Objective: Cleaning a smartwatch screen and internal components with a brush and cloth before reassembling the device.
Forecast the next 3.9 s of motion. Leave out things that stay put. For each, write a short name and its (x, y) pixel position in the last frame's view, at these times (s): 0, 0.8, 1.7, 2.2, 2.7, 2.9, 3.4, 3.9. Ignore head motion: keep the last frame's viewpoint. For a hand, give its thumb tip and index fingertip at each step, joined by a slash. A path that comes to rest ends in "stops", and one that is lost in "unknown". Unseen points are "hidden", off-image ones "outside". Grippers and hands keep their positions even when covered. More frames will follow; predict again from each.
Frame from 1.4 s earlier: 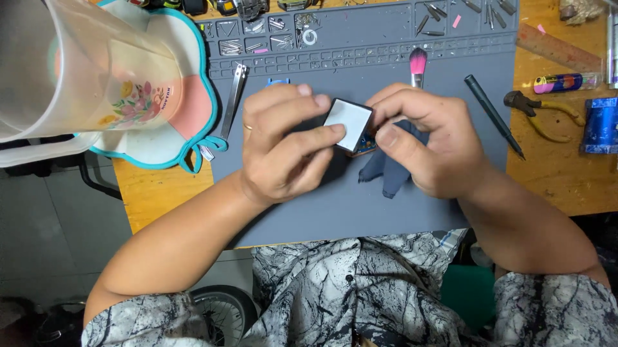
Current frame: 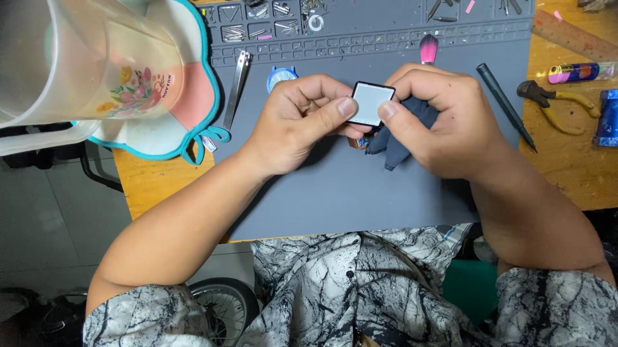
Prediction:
black square watch bezel: (371, 104) (356, 74) (329, 53) (354, 82) (366, 87) (368, 86) (373, 87) (374, 89)
white-backed square display panel: (371, 104) (400, 84) (384, 102) (373, 88) stops
dark blue-gray cleaning cloth: (403, 133) (424, 116) (420, 134) (410, 116) stops
left hand: (351, 106)/(358, 107) (336, 83)/(340, 82) (324, 82)/(315, 81) (348, 109)/(339, 100) (350, 108)/(352, 99) (351, 106)/(355, 96) (351, 112)/(360, 94) (350, 111)/(361, 95)
right hand: (384, 105)/(386, 112) (424, 68)/(427, 67) (406, 94)/(419, 108) (385, 88)/(400, 73) (384, 88)/(398, 71) (386, 83)/(399, 69) (388, 84)/(404, 65) (388, 86)/(404, 66)

